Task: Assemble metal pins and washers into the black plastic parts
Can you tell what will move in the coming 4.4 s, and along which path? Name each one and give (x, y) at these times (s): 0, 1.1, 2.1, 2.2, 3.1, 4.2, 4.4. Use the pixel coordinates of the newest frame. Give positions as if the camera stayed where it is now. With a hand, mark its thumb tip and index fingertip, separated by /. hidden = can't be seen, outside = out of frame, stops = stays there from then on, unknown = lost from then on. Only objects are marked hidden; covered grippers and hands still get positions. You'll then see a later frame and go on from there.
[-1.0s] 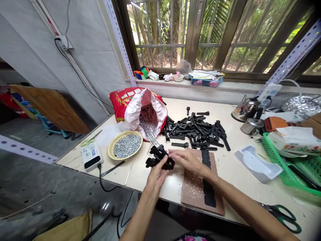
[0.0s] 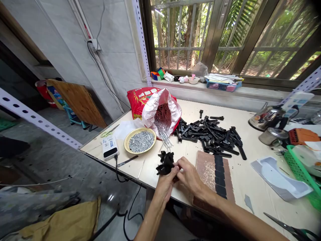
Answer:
bunch of black plastic parts: (166, 164) (166, 161) (172, 160) (174, 160) (168, 158) (171, 154) (171, 157)
left hand: (174, 166)/(176, 163) (176, 163)/(172, 159) (181, 166)/(180, 163) (184, 167)/(181, 163) (177, 164)/(175, 161) (175, 161)/(173, 159) (174, 161)/(172, 154)
right hand: (176, 168)/(176, 169) (186, 148)/(184, 151) (193, 139)/(195, 122) (189, 141)/(192, 121) (182, 138)/(175, 137) (186, 133)/(186, 129) (180, 137)/(180, 134)

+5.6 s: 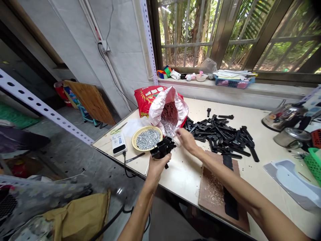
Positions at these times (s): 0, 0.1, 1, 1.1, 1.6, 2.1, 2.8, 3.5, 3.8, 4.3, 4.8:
bunch of black plastic parts: (163, 149) (168, 149) (164, 145) (168, 149) (177, 142) (181, 141) (186, 140) (189, 144) (184, 142) (187, 136) (187, 136)
thin metal pin: hidden hidden (177, 142) (179, 141) (188, 135) hidden hidden hidden hidden hidden hidden
left hand: (172, 154)/(169, 152) (175, 155)/(173, 154) (172, 152)/(169, 153) (172, 153)/(169, 155) (179, 152)/(178, 152) (190, 153)/(187, 151) (195, 139)/(192, 138) (194, 138)/(193, 144) (190, 134)/(192, 140) (175, 149)/(176, 149) (184, 150)/(185, 151)
right hand: (177, 133)/(174, 131) (185, 126)/(186, 116) (182, 140)/(182, 142) (182, 144)/(182, 145) (199, 130)/(194, 132) (195, 135)/(193, 121) (190, 143)/(189, 137) (194, 140)/(195, 136) (201, 157)/(191, 156) (231, 161)/(229, 146) (220, 165)/(213, 160)

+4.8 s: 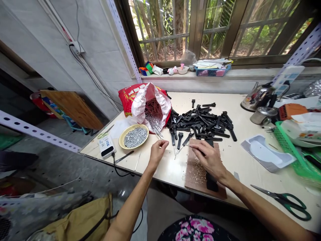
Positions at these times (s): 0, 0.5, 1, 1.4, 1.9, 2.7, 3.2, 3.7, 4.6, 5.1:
black plastic part: hidden (230, 163) (240, 165) (239, 169) (241, 159) (243, 146) (238, 156) (240, 162) hidden hidden
left hand: (168, 143)/(169, 144) (189, 149)/(187, 148) (196, 151)/(195, 150) (200, 152)/(198, 151) (205, 153)/(201, 155) (203, 155)/(200, 148) (200, 152)/(197, 147) (199, 152)/(198, 147) (186, 144)/(182, 143) (187, 164)/(189, 167)
right hand: (195, 151)/(189, 147) (197, 152)/(192, 149) (205, 153)/(204, 154) (206, 155)/(204, 156) (209, 159)/(207, 156) (217, 147)/(216, 149) (215, 156)/(213, 160) (215, 161)/(213, 163) outside (198, 165)/(191, 163)

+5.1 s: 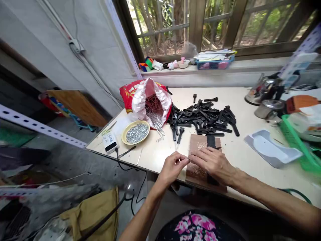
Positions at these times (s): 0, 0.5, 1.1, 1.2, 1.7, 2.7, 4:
black plastic part: hidden hidden (215, 152) (217, 153) (222, 154) (229, 149) (233, 157)
left hand: (186, 158)/(188, 161) (155, 142)/(157, 141) (173, 144)/(175, 143) (176, 145)/(178, 143) (182, 145)/(182, 145) (194, 151)/(192, 155) (203, 155)/(198, 161)
right hand: (197, 159)/(190, 158) (191, 153)/(186, 151) (186, 148)/(178, 145) (188, 148)/(180, 144) (193, 148)/(186, 145) (204, 151)/(202, 152) (208, 158)/(207, 157)

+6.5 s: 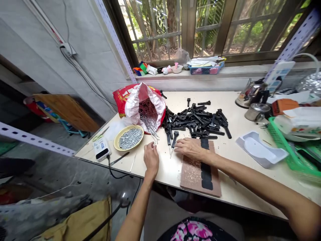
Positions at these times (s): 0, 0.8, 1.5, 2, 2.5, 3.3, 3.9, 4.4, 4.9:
black plastic part: (175, 139) hidden hidden (212, 152) (224, 151) (240, 149) (241, 154) (243, 160) hidden
left hand: (155, 147)/(155, 143) (157, 145)/(158, 146) (168, 145)/(167, 144) (176, 145)/(175, 145) (186, 146)/(185, 146) (194, 150)/(188, 144) (194, 150)/(186, 143) (193, 150)/(187, 143) (188, 152)/(187, 149)

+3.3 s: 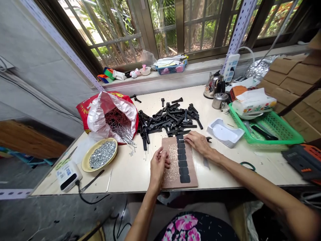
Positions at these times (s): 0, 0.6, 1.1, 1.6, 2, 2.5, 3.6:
black plastic part: (208, 139) (209, 144) (210, 150) hidden hidden hidden hidden
black plastic part: (144, 143) (144, 143) (144, 143) (144, 143) (143, 140) hidden (193, 147)
left hand: (167, 152)/(163, 147) (168, 152)/(162, 146) (167, 152)/(163, 146) (162, 156)/(163, 152) (125, 160)/(126, 155) (129, 155)/(130, 155) (154, 150)/(155, 149)

